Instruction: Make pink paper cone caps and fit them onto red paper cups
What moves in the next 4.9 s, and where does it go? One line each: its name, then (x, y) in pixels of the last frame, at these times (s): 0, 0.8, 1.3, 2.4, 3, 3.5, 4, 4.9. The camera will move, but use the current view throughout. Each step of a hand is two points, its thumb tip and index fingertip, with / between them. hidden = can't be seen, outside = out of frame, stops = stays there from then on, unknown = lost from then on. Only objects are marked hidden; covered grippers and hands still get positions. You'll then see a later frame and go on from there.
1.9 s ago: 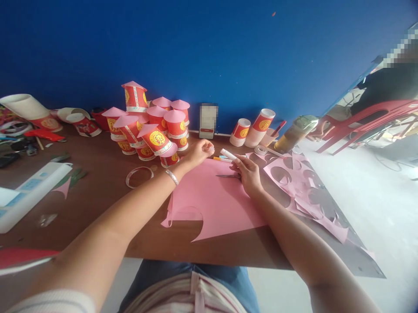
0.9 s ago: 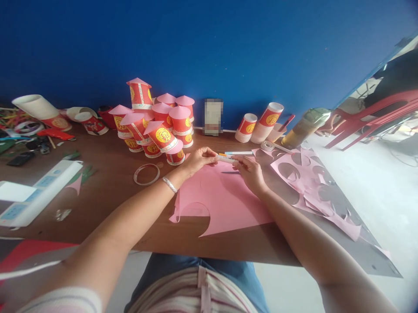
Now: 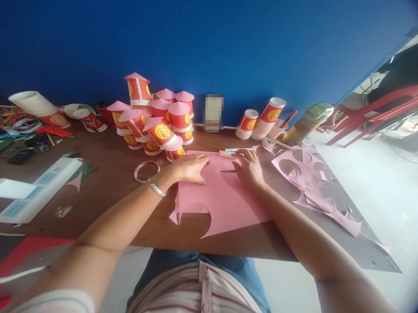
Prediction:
left hand: (204, 184)/(206, 170) (210, 183)/(212, 170) (206, 177)/(209, 170) (220, 160)/(213, 151) (215, 154)/(211, 156) (217, 159)/(215, 162) (219, 164)/(217, 167) (222, 164)/(217, 170)
right hand: (234, 161)/(230, 156) (231, 164)/(225, 161) (230, 164)/(225, 162) (228, 160)/(225, 160) (225, 166)/(226, 169) (225, 164)/(230, 169) (227, 164)/(231, 169) (224, 168)/(225, 159)

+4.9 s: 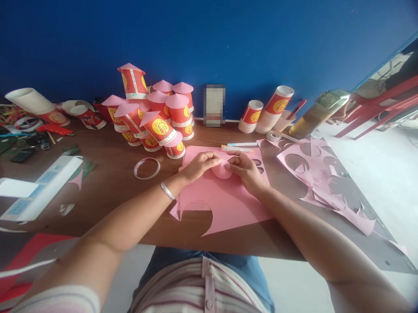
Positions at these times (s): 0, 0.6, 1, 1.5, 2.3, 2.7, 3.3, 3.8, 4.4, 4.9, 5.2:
right hand: (226, 164)/(228, 154) (223, 167)/(224, 157) (219, 170)/(222, 157) (220, 169)/(221, 159) (229, 159)/(230, 151) (227, 162)/(228, 152) (229, 159)/(229, 150) (229, 157)/(227, 150) (221, 165)/(220, 153) (222, 165)/(220, 154) (227, 161)/(224, 153)

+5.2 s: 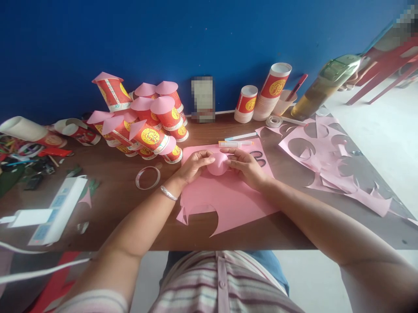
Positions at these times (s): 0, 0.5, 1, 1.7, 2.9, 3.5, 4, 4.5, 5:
pink paper cone cap: (218, 164) (220, 163) (221, 158) (219, 157) (166, 178) (163, 175) stops
left hand: (216, 159)/(213, 161) (215, 158)/(214, 159) (212, 155)/(212, 146) (207, 150)/(208, 146) (161, 175)/(161, 171) (151, 175)/(151, 175) (210, 178)/(215, 170) (231, 198)/(227, 165) (213, 171)/(216, 154)
right hand: (224, 162)/(221, 152) (226, 158)/(222, 155) (230, 153)/(226, 151) (229, 155)/(225, 151) (219, 170)/(217, 165) (219, 171)/(216, 165) (224, 163)/(220, 160) (230, 161)/(225, 152) (232, 155)/(227, 149)

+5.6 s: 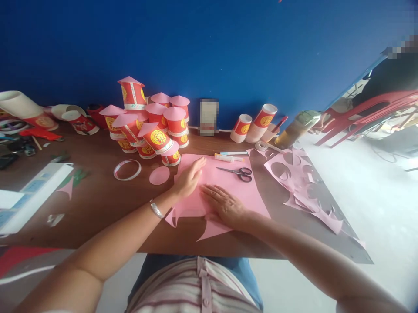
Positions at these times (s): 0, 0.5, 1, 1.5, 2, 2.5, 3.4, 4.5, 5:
left hand: (202, 171)/(206, 159) (205, 166)/(205, 157) (207, 168)/(208, 158) (207, 169)/(207, 160) (206, 174)/(211, 164) (197, 173)/(199, 169) (195, 169)/(199, 170) (213, 177)/(218, 171) (216, 177)/(222, 171)
right hand: (208, 214)/(203, 189) (190, 226)/(192, 192) (228, 217)/(230, 189) (216, 184)/(208, 183) (220, 176)/(215, 171) (222, 176)/(221, 169) (235, 172)/(228, 168) (234, 157)/(230, 152) (242, 122)/(241, 118)

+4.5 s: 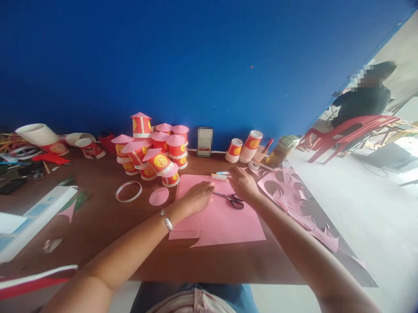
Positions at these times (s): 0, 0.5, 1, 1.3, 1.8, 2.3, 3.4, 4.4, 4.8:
red paper cup: (234, 149) (233, 148) (234, 144) (235, 141) (218, 176) (220, 177) (214, 183) hidden hidden
red paper cup: hidden hidden hidden (230, 152) (230, 152) (230, 152) (232, 139) (210, 172) (218, 174)
left hand: (210, 196)/(215, 191) (213, 197)/(219, 190) (213, 197)/(219, 189) (213, 198)/(218, 189) (216, 191)/(206, 167) (210, 186)/(205, 176) (204, 185)/(205, 190) (202, 177)/(204, 180) (205, 178)/(202, 184)
right hand: (229, 177)/(225, 172) (234, 145)/(234, 142) unknown

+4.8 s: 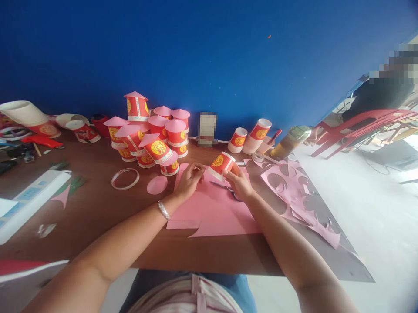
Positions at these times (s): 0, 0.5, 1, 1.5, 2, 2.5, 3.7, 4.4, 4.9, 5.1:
red paper cup: (221, 165) (212, 173) (207, 176) stops
left hand: (206, 168)/(203, 174) (215, 179)/(211, 165) (212, 180)/(208, 163) (205, 184)/(207, 164) (202, 180)/(205, 165) stops
right hand: (222, 169)/(221, 167) (207, 183)/(216, 160) (233, 166)/(228, 163) (237, 168)/(233, 163) (238, 165)/(234, 159) (235, 164)/(234, 160) (243, 166)/(240, 164) (241, 162)/(234, 158) (221, 137)/(210, 121) (220, 136)/(211, 121)

